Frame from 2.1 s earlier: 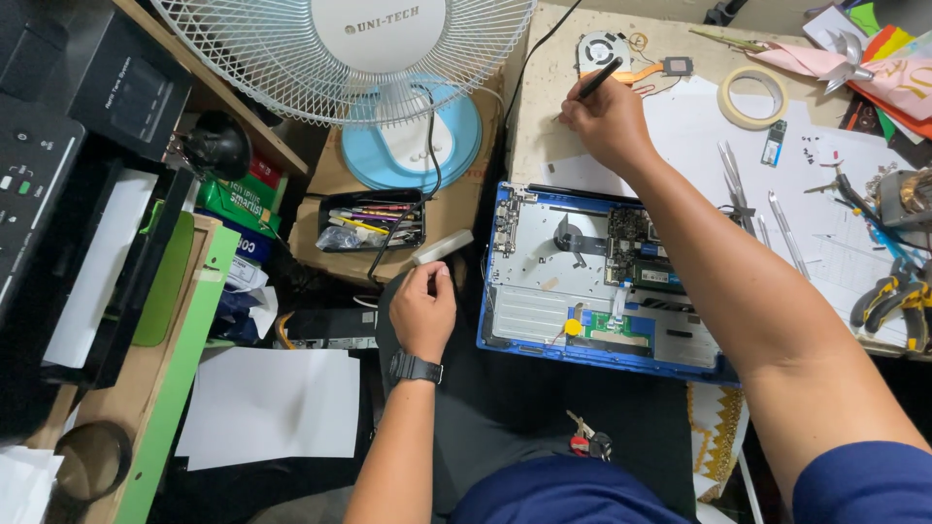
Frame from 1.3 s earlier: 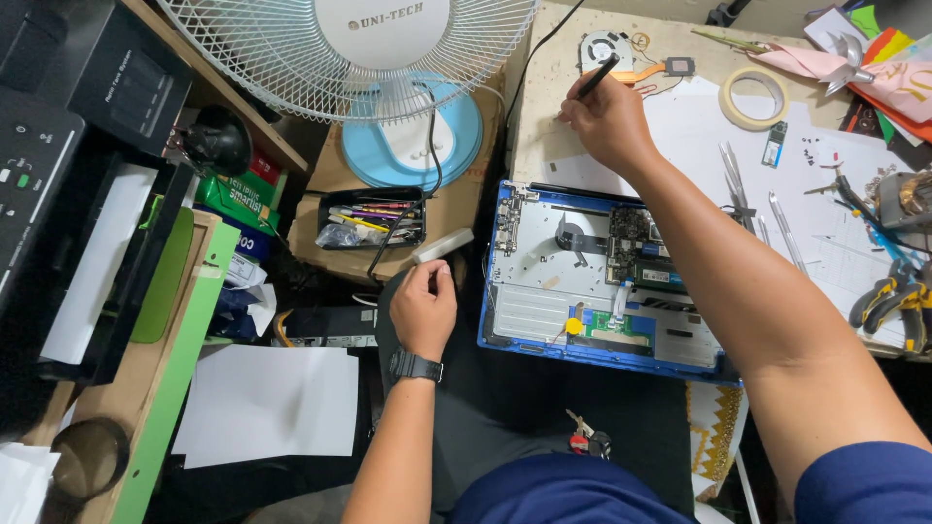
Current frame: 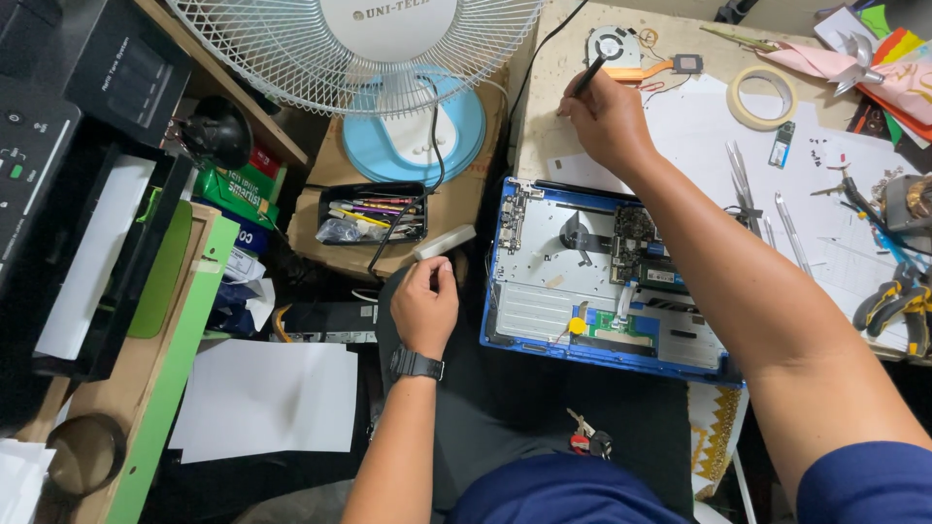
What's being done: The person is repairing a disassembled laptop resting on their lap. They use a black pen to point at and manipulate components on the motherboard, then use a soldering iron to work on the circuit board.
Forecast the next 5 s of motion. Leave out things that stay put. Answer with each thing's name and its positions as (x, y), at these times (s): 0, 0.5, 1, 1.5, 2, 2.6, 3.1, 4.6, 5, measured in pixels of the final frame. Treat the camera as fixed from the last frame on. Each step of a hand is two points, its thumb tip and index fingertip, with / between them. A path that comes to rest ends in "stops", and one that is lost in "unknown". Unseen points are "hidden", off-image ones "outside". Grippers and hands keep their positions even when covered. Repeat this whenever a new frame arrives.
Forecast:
black precision screwdriver: (584, 83) (594, 80) (584, 196) (550, 226) (537, 231) (530, 220) (515, 229) (577, 75) (557, 72)
left hand: (446, 263)/(445, 262) (446, 264)/(445, 263) (448, 255)/(446, 248) (508, 245)/(495, 225) (507, 245)/(495, 225) (512, 250)/(503, 227) (520, 242)/(514, 232) (485, 253)/(476, 228) (451, 263)/(443, 247)
right hand: (567, 103)/(570, 96) (573, 98)/(577, 91) (548, 217)/(542, 212) (531, 239)/(531, 236) (525, 241)/(524, 235) (515, 235)/(538, 236) (528, 229)/(524, 173) (568, 82)/(578, 85) (565, 81)/(572, 83)

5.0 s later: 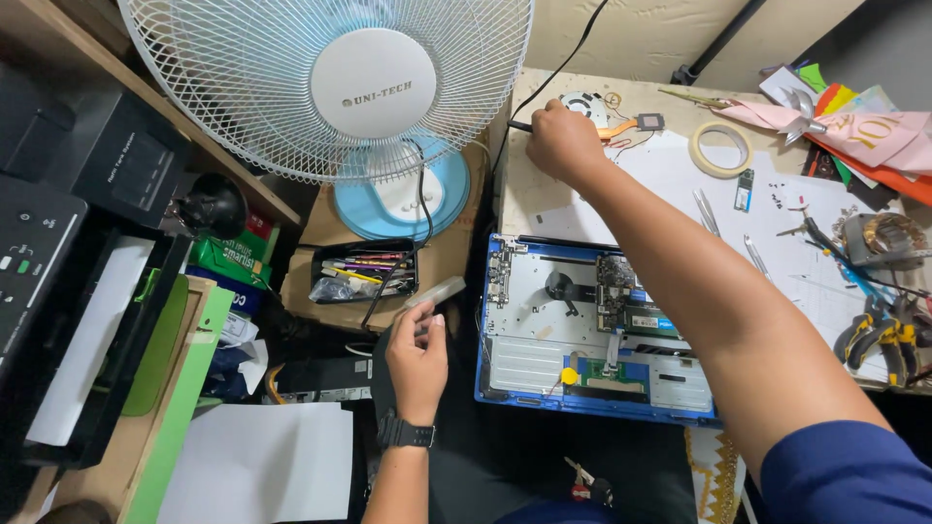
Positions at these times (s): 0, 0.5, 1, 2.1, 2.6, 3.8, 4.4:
black precision screwdriver: (530, 130) (560, 169) (612, 127) (580, 157) (575, 157) (529, 243) (525, 248)
left hand: (440, 317)/(431, 302) (437, 319)/(433, 309) (435, 320)/(432, 311) (438, 320)/(436, 312) (438, 320)/(437, 312) (465, 302)/(459, 289) (469, 289)/(468, 276)
right hand: (538, 138)/(545, 138) (551, 184)/(560, 179) (595, 123)/(582, 143) (560, 168)/(570, 160) (556, 171)/(566, 161) (502, 269)/(509, 252) (503, 264)/(511, 255)

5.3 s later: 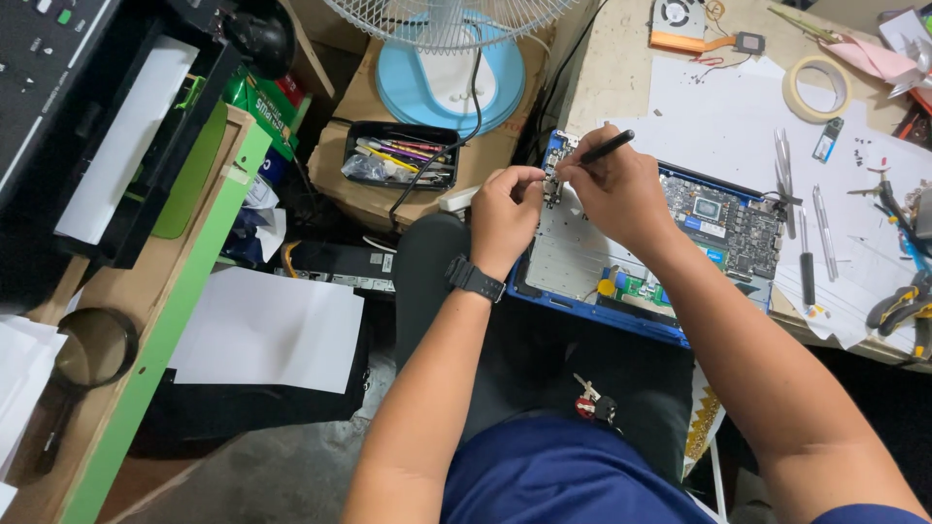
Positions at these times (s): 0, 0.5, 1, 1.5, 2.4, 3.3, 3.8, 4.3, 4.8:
black precision screwdriver: (594, 153) (609, 142) (620, 142) (620, 158) (604, 165) (579, 151) (587, 153) (596, 157) (595, 161)
left hand: (537, 183)/(539, 175) (549, 169)/(535, 180) (539, 167)/(531, 176) (547, 155)/(549, 162) (549, 156)/(547, 165) (534, 176)/(544, 166) stops

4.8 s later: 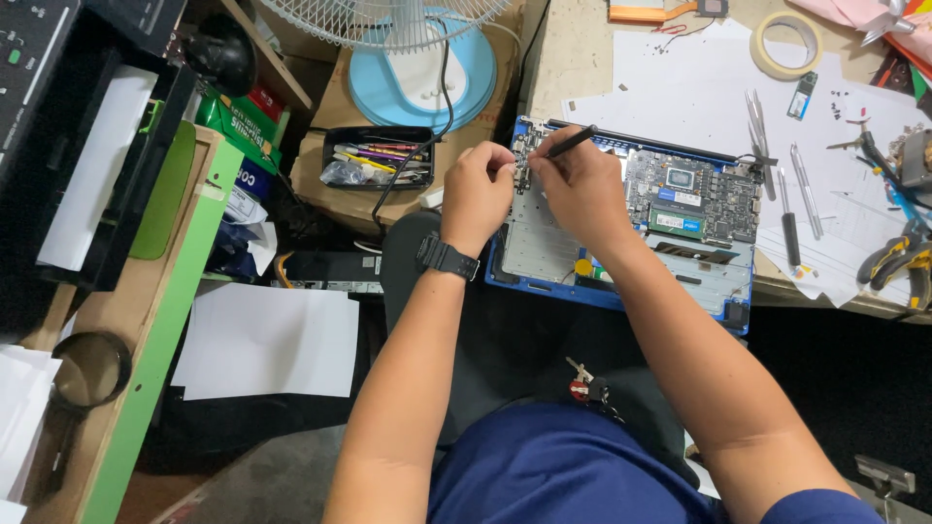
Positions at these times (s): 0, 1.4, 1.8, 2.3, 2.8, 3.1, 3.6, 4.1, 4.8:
black precision screwdriver: (561, 147) (547, 142) (536, 135) (526, 134) (522, 126) (518, 123) (630, 119) (815, 246) hidden
left hand: (511, 165)/(508, 160) (500, 167)/(511, 155) (496, 165)/(507, 151) (515, 166)/(514, 154) (517, 162)/(519, 153) (518, 161)/(520, 154) (474, 173)/(468, 148) (507, 236)/(498, 218) (503, 237)/(488, 212)
right hand: (536, 162)/(543, 153) (528, 155)/(532, 148) (523, 150)/(527, 143) (504, 153)/(531, 149) (517, 129)/(506, 86) (520, 129)/(497, 89) (622, 124)/(669, 60) (805, 252)/(825, 239) (778, 232)/(776, 221)

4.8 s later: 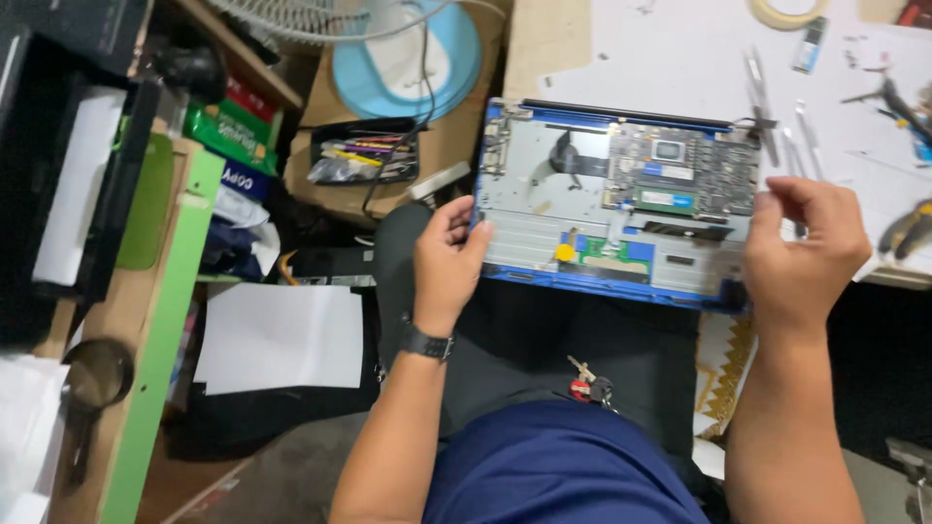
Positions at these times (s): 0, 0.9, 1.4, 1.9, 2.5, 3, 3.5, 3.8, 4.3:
opened blue laptop: (617, 205) (598, 201) stops
left hand: (488, 225)/(473, 200) (464, 231)/(462, 211) (471, 242)/(460, 220) (484, 235)/(465, 201) (486, 234)/(463, 205) (484, 229)/(472, 210) (474, 214)/(464, 199) (477, 211)/(474, 207) (475, 202)/(471, 199)
right hand: (777, 204)/(775, 192) (481, 202)/(466, 201) (474, 206)/(475, 196) (490, 179)/(457, 175) (474, 189)/(467, 189) (490, 209)/(477, 203) (481, 197)/(482, 190) (482, 199)/(488, 192) (481, 195)/(490, 193)

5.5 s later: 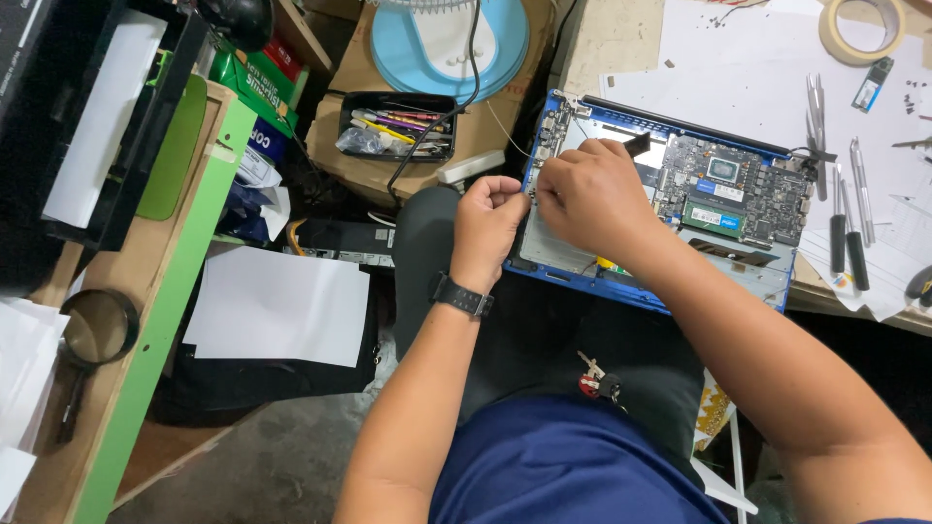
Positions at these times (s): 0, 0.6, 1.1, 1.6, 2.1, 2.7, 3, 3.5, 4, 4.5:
thin grey antenna wire: (510, 140) (513, 161) (510, 149) (514, 159) (513, 149) (512, 140) (522, 131) (526, 127) (515, 132) (530, 127)

